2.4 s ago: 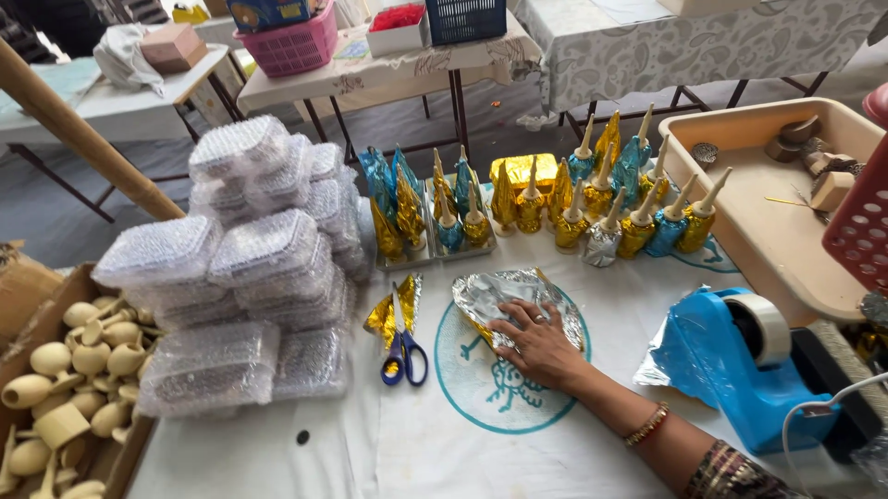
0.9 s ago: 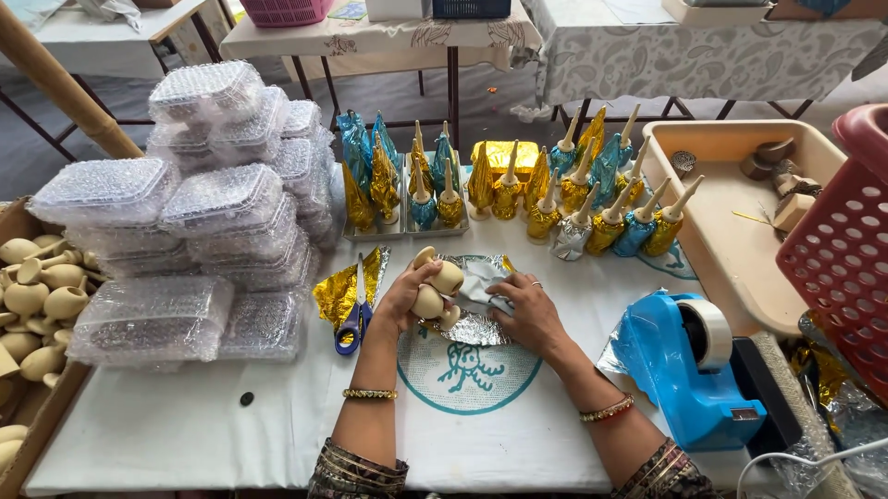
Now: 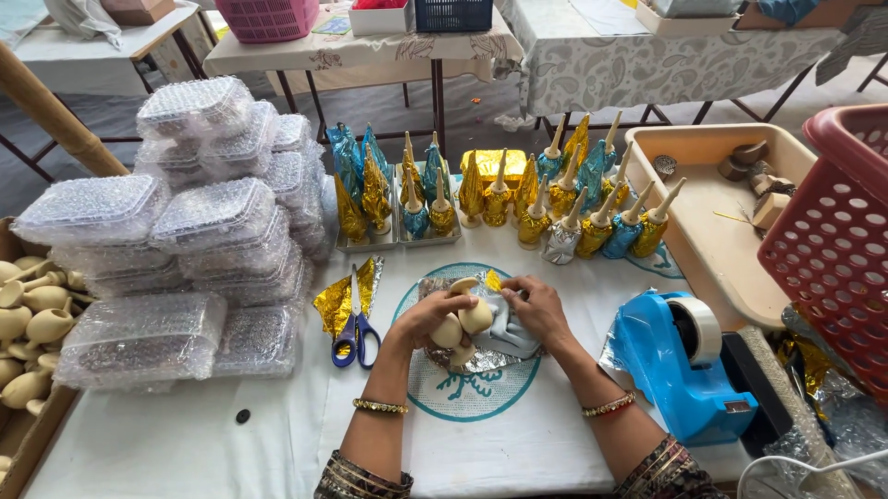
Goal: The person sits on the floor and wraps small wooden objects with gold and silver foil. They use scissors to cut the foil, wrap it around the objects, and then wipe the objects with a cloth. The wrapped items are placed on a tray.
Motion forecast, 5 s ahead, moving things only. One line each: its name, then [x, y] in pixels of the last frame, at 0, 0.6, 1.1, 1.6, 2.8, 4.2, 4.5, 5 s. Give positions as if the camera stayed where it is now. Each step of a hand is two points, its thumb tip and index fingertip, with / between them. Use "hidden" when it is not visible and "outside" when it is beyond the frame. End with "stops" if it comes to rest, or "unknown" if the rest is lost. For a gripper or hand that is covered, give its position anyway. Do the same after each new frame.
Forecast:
silver and gold foil sheet: [469, 330] [526, 301] [574, 293] [605, 276] [611, 266] stops
pale grey wiping cloth: [511, 327] [511, 327] [511, 327] [511, 327] [490, 250] [480, 258] [451, 259] [486, 249]
small wooden goblet: [472, 310] [436, 293] [437, 294] [439, 291] [435, 290] [470, 286] [461, 280] [476, 276]
small wooden goblet: [450, 335] [419, 325] [418, 327] [421, 322] [410, 319] [392, 297] [405, 291] [405, 291]
left hand: [473, 299]/[475, 301] [437, 283]/[441, 300] [439, 283]/[442, 293] [443, 281]/[444, 285] [431, 276]/[435, 276] [489, 307]/[467, 277] [478, 287]/[458, 267] [491, 288]/[476, 256]
right hand: [502, 292]/[500, 284] [553, 287]/[547, 267] [631, 234]/[635, 234] [615, 262]/[656, 227] [502, 264]/[498, 248] [485, 261]/[491, 236] [466, 278]/[459, 260] [498, 260]/[483, 244]

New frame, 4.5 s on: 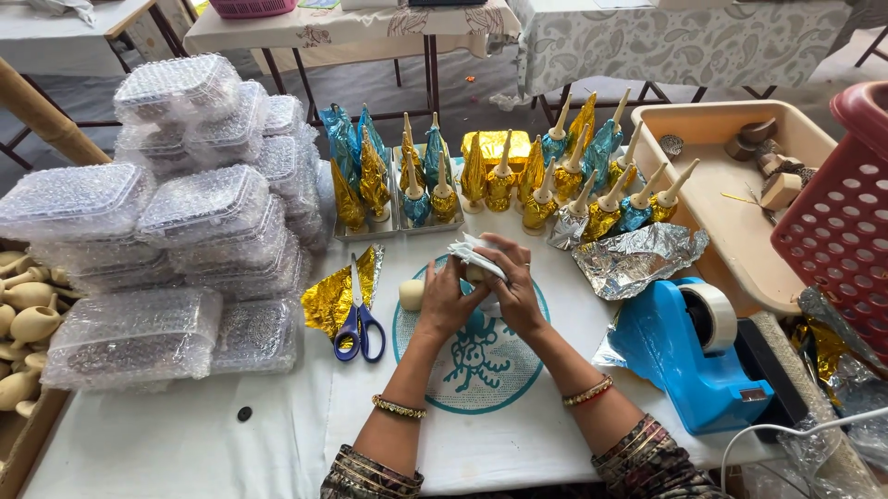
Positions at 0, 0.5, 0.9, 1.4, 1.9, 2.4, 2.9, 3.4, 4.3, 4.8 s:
pale grey wiping cloth: [479, 256] [514, 245] [521, 242] [516, 239] [520, 237] [523, 238] [523, 242] [520, 239] [516, 237] [508, 240]
small wooden goblet: [476, 273] [491, 269] [494, 271] [490, 265] [499, 270] [498, 272] [503, 274] [500, 270] [494, 268] [486, 266]
left hand: [493, 280]/[470, 259] [508, 281]/[491, 247] [510, 282]/[493, 256] [514, 280]/[485, 251] [516, 282]/[489, 258] [510, 280]/[498, 256] [503, 280]/[494, 255] [490, 269]/[493, 255] [486, 266]/[486, 255] [483, 275]/[479, 244]
right hand: [482, 271]/[474, 253] [515, 252]/[497, 235] [522, 247]/[504, 224] [521, 249]/[505, 227] [525, 247]/[507, 231] [526, 245]/[500, 231] [525, 246]/[510, 225] [524, 244]/[503, 226] [518, 243]/[493, 239] [515, 245]/[491, 230]

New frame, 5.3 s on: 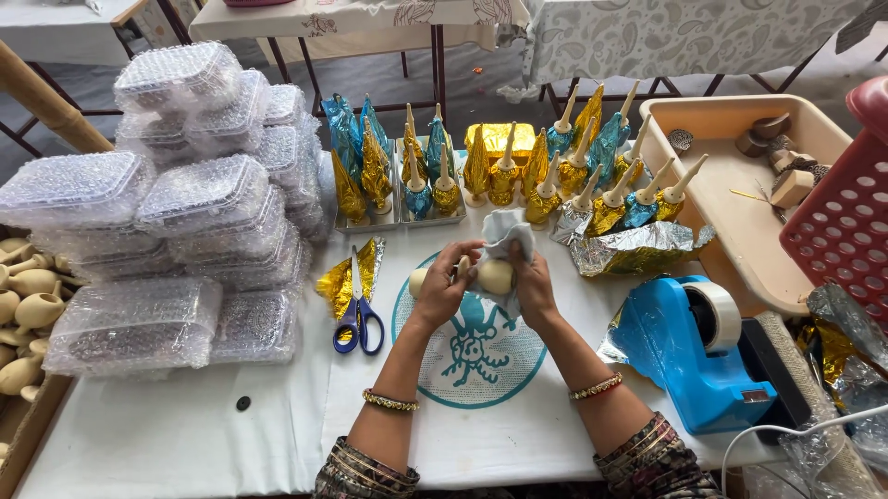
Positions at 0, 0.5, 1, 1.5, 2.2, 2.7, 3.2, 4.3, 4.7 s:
pale grey wiping cloth: [506, 234] [490, 250] [482, 240] [542, 240] [519, 250] [440, 313] stops
small wooden goblet: [491, 274] [488, 282] [467, 264] [528, 247] [525, 253] stops
small wooden goblet: [418, 281] [418, 281] [418, 281] [453, 297] [388, 258] [304, 257] [246, 353] [316, 294] [316, 294]
left hand: [477, 270]/[484, 244] [473, 261]/[477, 247] [441, 250]/[446, 233] [466, 332]/[461, 288] [412, 260]/[382, 237] [326, 255]/[297, 229] [270, 358]/[235, 327] outside [24, 446]/[34, 433]
right hand: [517, 241]/[500, 249] [498, 254]/[490, 251] [462, 302]/[471, 247] [517, 264]/[538, 239] [499, 263]/[524, 239] [467, 335]/[438, 302] [464, 332]/[437, 300] [440, 338]/[440, 302] [442, 338]/[439, 298]

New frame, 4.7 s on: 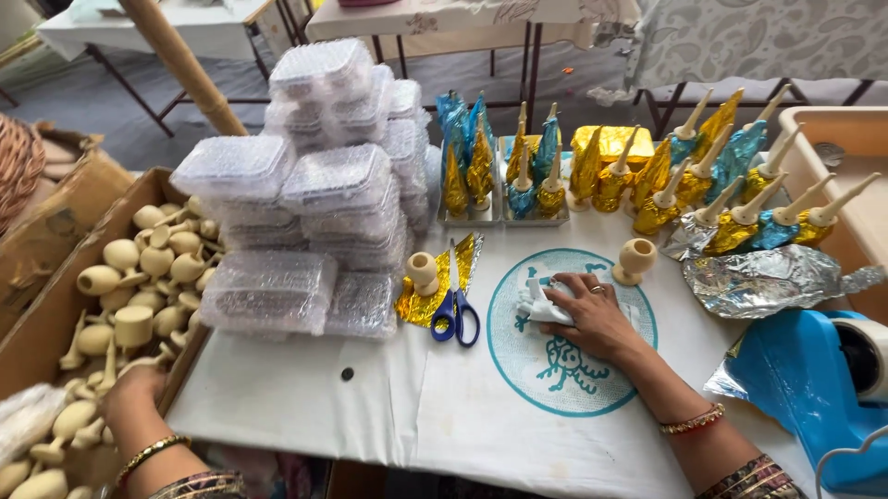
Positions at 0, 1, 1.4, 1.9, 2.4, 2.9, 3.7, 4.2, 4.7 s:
pale grey wiping cloth: [545, 302] [546, 303] [546, 305] [543, 299] [603, 257] [587, 264] [592, 258] stops
left hand: [165, 372]/[172, 363] [175, 362]/[161, 348] [161, 357]/[145, 341] [172, 311]/[182, 286] [569, 294]/[592, 257] [583, 290]/[577, 292] [584, 281]/[578, 283] [585, 285]/[580, 287] [589, 285]/[581, 277]
right hand: [542, 330]/[541, 292] [542, 332]/[544, 292] [540, 334]/[544, 294] [544, 326]/[543, 289] [619, 265]/[588, 264] [588, 272]/[587, 275] [595, 269]/[597, 274] [597, 269]/[597, 273] [606, 264]/[602, 261]

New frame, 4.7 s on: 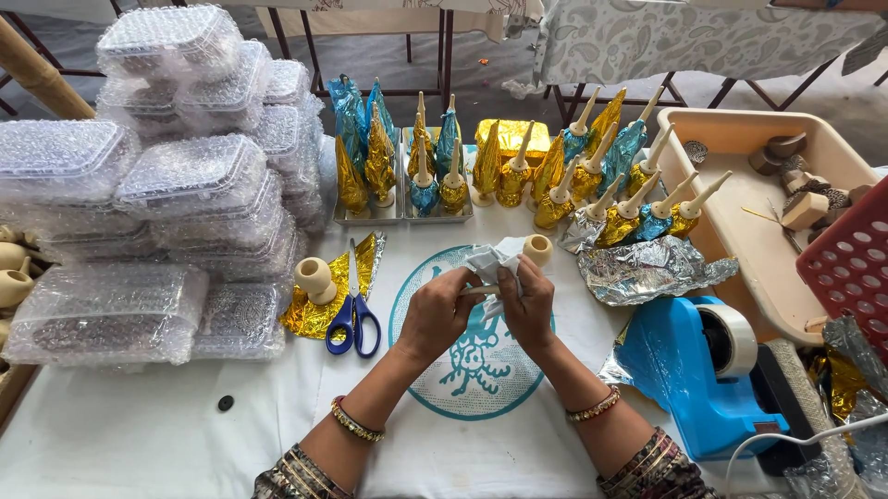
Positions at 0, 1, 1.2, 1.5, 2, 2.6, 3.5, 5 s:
pale grey wiping cloth: [494, 261] [502, 255] [484, 271] [486, 272] [490, 271] [488, 273] [476, 275] [475, 273]
tapered wooden spire piece: [481, 290] [481, 267] [461, 281] [460, 281] [456, 268] [458, 272] [443, 271] [447, 274]
left hand: [484, 293]/[477, 283] [476, 295]/[454, 279] [481, 287]/[463, 273] [483, 295]/[467, 271] [467, 288]/[463, 259] [469, 279]/[468, 261] [456, 271]/[450, 262] [460, 277]/[452, 275]
right hand: [502, 268]/[499, 265] [488, 283]/[484, 266] [468, 295]/[468, 287] [470, 298]/[476, 296] [474, 295]/[476, 291] [471, 294]/[475, 291] [465, 298]/[475, 297] [461, 302]/[471, 293]

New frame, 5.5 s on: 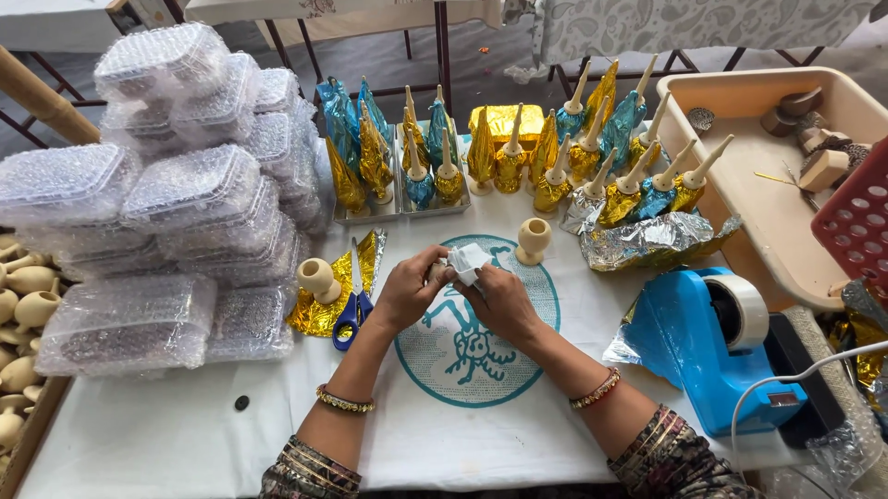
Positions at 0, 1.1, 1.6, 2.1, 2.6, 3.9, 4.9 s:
left hand: [457, 270]/[453, 259] [463, 281]/[461, 254] [452, 265]/[442, 270] [452, 264]/[444, 270] [446, 259]/[439, 268] [434, 255]/[435, 234] [455, 265]/[443, 274]
right hand: [457, 286]/[468, 282] [461, 278]/[468, 281] [461, 288]/[470, 284] [463, 285]/[467, 277] [454, 291]/[461, 282] [466, 287]/[471, 283] [451, 293]/[445, 278]

